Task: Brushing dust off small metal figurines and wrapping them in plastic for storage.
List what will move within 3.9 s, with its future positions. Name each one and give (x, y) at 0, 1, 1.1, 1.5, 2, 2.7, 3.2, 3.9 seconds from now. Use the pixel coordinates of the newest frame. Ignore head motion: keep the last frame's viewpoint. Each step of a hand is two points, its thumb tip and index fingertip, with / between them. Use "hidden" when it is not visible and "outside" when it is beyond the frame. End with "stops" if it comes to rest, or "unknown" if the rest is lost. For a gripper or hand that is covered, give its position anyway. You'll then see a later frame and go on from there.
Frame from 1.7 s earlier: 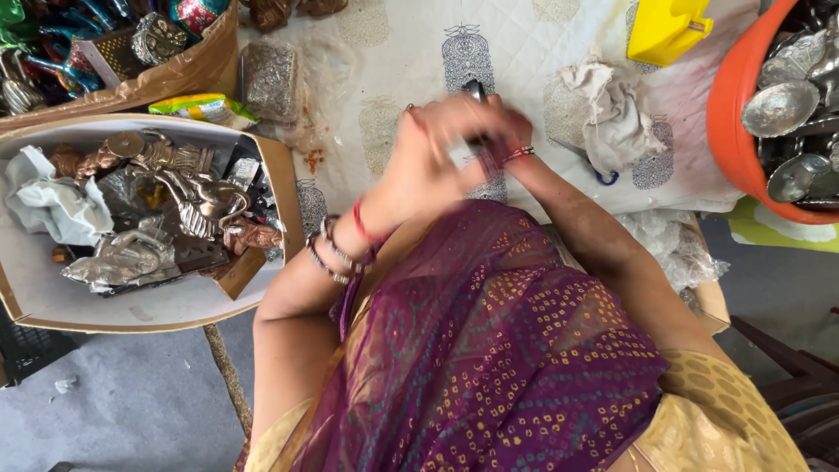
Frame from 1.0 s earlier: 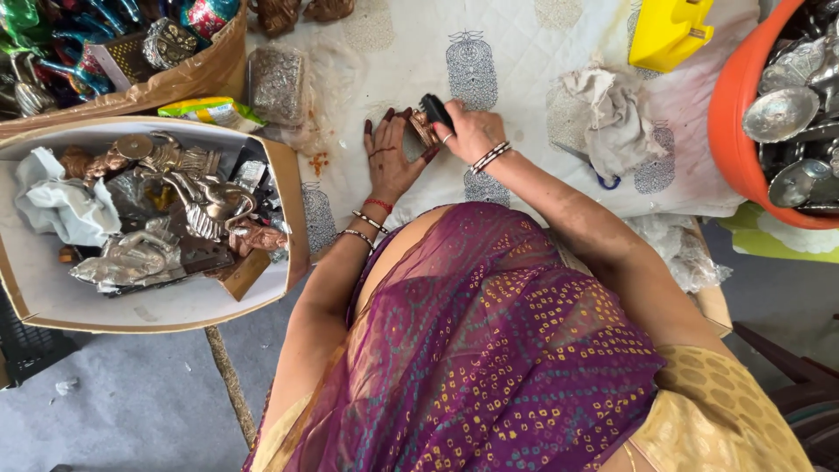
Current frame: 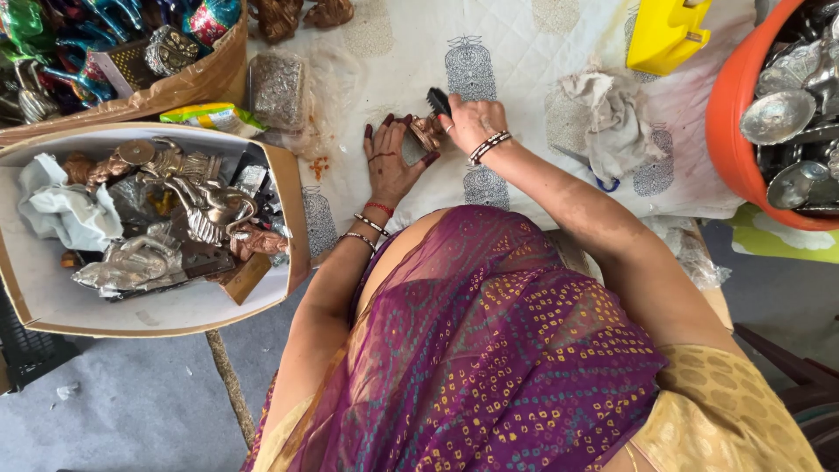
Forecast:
black cleaning brush: (440, 104) (444, 112) (442, 110) (448, 129) (440, 120) (434, 111) (442, 126) (443, 128)
right hand: (443, 115)/(458, 103) (447, 125)/(460, 104) (444, 124)/(459, 107) (447, 141)/(460, 127) (442, 130)/(455, 110) (436, 123)/(450, 109) (446, 137)/(457, 119) (447, 139)/(461, 127)

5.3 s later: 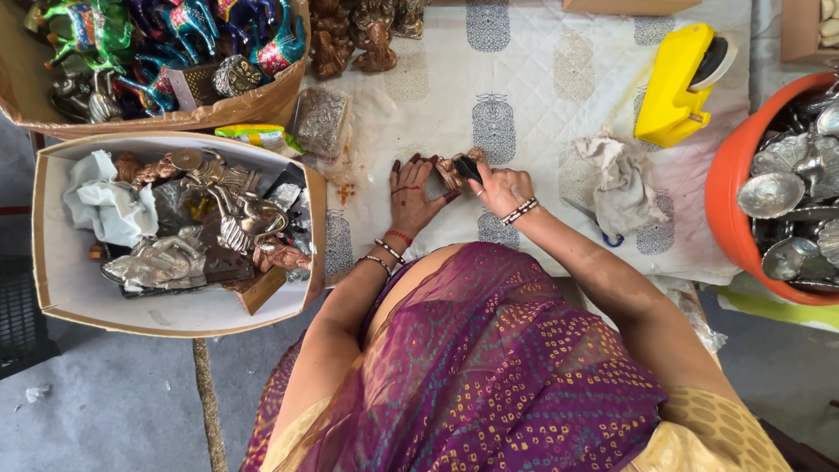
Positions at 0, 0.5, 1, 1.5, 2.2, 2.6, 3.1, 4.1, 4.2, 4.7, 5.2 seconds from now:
black cleaning brush: (468, 170) (460, 157) (497, 177) (498, 175) (497, 175) (496, 176) (602, 168) (477, 184) (477, 186) (481, 192) (479, 194)
off-white cloth rag: (619, 186) (619, 186) (619, 186) (619, 186) (619, 186) (619, 186) (629, 164) (250, 111) (256, 117) (260, 123) (252, 126)
yellow-green snack packet: (258, 138) (258, 138) (258, 138) (258, 138) (276, 139) (282, 139) (275, 141) hidden hidden hidden hidden
left hand: (458, 193)/(435, 157) (457, 195)/(432, 162) (395, 184)/(382, 158) (375, 178)/(377, 167) (252, 133)/(255, 134) (281, 145)/(274, 118) (429, 185)/(416, 163) (283, 145)/(264, 145) (275, 139)/(263, 145) (264, 147)/(221, 111) (300, 152)/(274, 154)
right hand: (471, 181)/(482, 166) (461, 165)/(475, 156) (497, 185)/(511, 177) (498, 185)/(512, 178) (497, 185)/(510, 176) (497, 183)/(510, 177) (596, 171)/(610, 173) (480, 187)/(486, 174) (480, 191)/(486, 178) (482, 198)/(488, 188) (480, 198)/(485, 188)

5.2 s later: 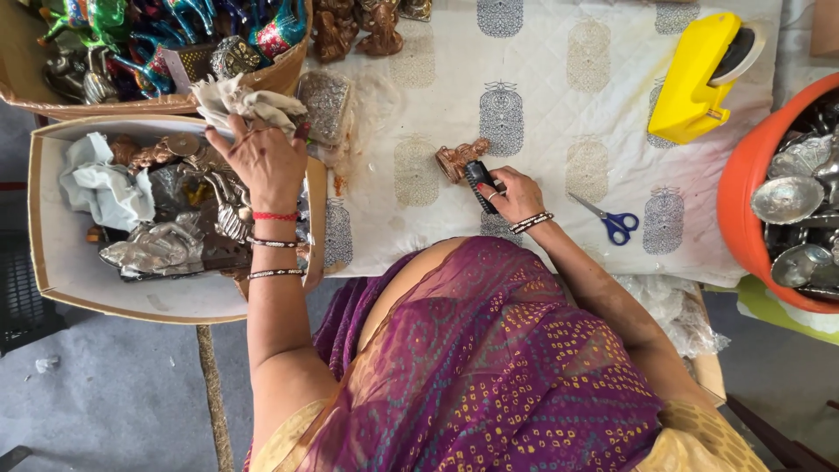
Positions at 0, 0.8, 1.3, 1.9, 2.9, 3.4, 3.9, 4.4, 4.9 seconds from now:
black cleaning brush: (481, 184) (472, 157) (476, 153) (462, 152) (477, 122) (515, 133) stops
small copper seated figurine: (460, 160) (453, 163) (453, 165) (451, 166) (456, 164) (402, 127) (322, 120) (315, 122) (325, 132)
left hand: (298, 134)/(272, 135) (461, 195)/(441, 141) (465, 187)/(445, 146) (462, 188)/(443, 148) (462, 189)/(442, 153) (418, 146)/(390, 127) (346, 147)/(309, 129) (341, 149)/(302, 134) (347, 158)/(311, 145)
right hand: (482, 188)/(488, 178) (470, 167)/(482, 155) (471, 163)/(479, 148) (463, 165)/(477, 147) (476, 136)/(491, 133) (554, 182)/(563, 178) (549, 176)/(558, 176) (546, 178)/(555, 178) (542, 178)/(550, 175)

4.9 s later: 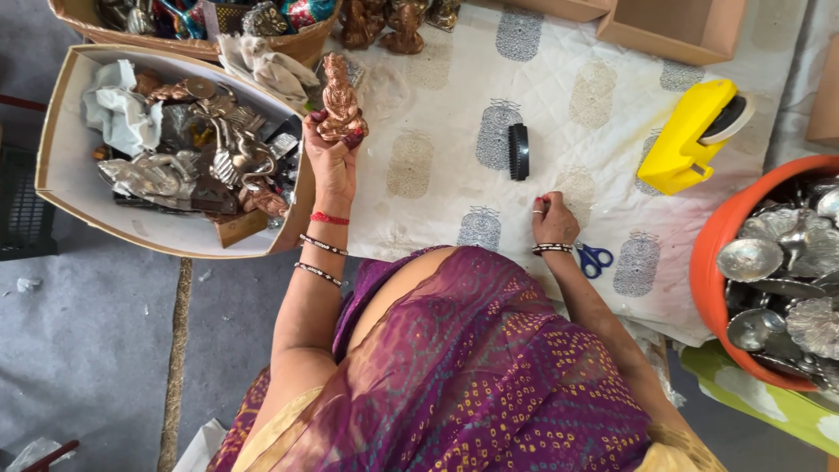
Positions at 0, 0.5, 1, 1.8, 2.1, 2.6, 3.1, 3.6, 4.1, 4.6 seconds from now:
small copper seated figurine: (340, 102) (411, 155) (419, 145) (423, 144) (417, 147) (420, 141) (454, 135) stops
small clear plastic wrap piece: hidden hidden hidden hidden hidden hidden hidden hidden (610, 306) (516, 203)
left hand: (356, 135)/(324, 114) (404, 178)/(395, 156) (416, 165)/(407, 145) (426, 167)/(411, 138) (425, 171)/(406, 139) (412, 147)/(398, 124) (367, 101)/(355, 83) (478, 185)/(478, 182) (467, 184)/(466, 177) (506, 228)/(522, 197)
right hand: (539, 199)/(547, 198) (539, 195)/(547, 194) (539, 198)/(547, 197) (542, 198)/(550, 204) (534, 197)/(542, 202) (534, 200)/(543, 201) (558, 211)/(563, 214) (612, 321)/(632, 325) (622, 294)/(626, 306) (535, 202)/(534, 199)

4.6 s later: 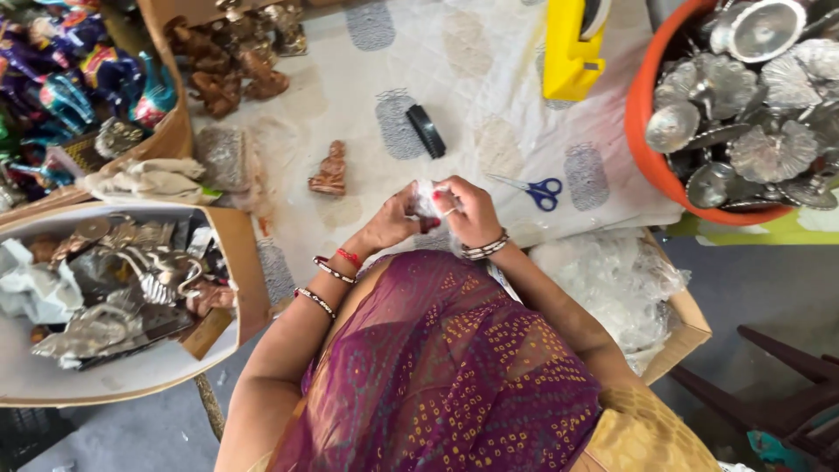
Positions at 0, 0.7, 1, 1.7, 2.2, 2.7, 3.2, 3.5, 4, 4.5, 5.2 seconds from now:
small clear plastic wrap piece: (427, 201) (365, 242) (385, 231) (360, 195) (366, 189) (343, 171) (371, 154) (368, 154) (402, 184) (412, 147) (460, 145)
long clear bubble wrap piece: hidden hidden hidden hidden (595, 268) (641, 232) (415, 210) (382, 207) (375, 224) (332, 197) (280, 185)
left hand: (431, 227)/(433, 191) (336, 230)/(358, 175) (379, 213)/(385, 189) (311, 177)/(316, 171) (324, 173)/(331, 162) (285, 165)/(285, 155) (363, 177)/(379, 164) (338, 187)/(345, 176) (353, 185)/(376, 182) (296, 164)/(305, 148) (236, 162)/(227, 150)
right hand: (440, 193)/(440, 189) (409, 191)/(412, 196) (406, 182)/(415, 181) (585, 272)/(583, 280) (564, 257)/(576, 255) (684, 223)/(689, 225) (389, 202)/(392, 201) (384, 193)/(386, 169) (400, 187)/(408, 154) (456, 132)/(452, 130) (500, 127)/(494, 125)

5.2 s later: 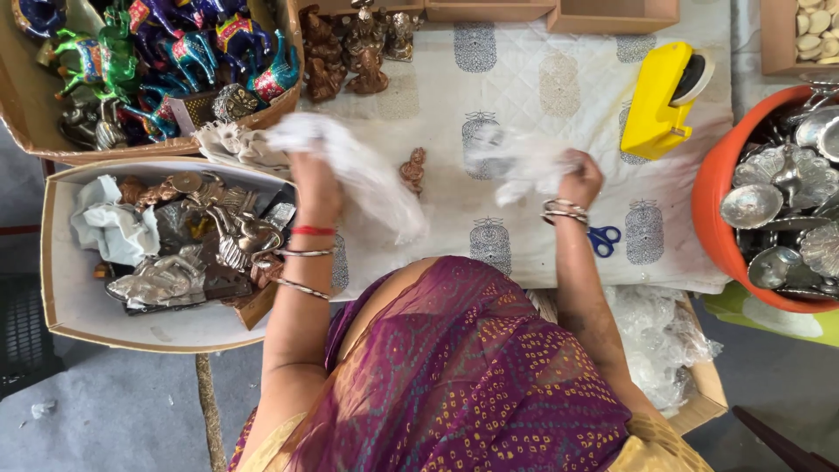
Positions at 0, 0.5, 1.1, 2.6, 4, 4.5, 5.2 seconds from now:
small clear plastic wrap piece: (524, 164) (485, 172) (480, 173) (482, 173) (478, 178) (481, 177) (454, 202)
long clear bubble wrap piece: (351, 164) (285, 128) (291, 153) (305, 155) (247, 157) (252, 156) (272, 156)
left hand: (320, 133)/(311, 120) (224, 134)/(244, 121) (261, 161)/(207, 123) (271, 164)/(215, 130) (303, 161)/(306, 172) (318, 169)/(310, 170) (452, 220)/(436, 188)
right hand: (569, 156)/(563, 152) (505, 174)/(508, 167) (482, 200)/(484, 193) (483, 198)/(484, 191) (482, 200)/(484, 196) (485, 200)/(485, 192) (463, 198)/(462, 199)

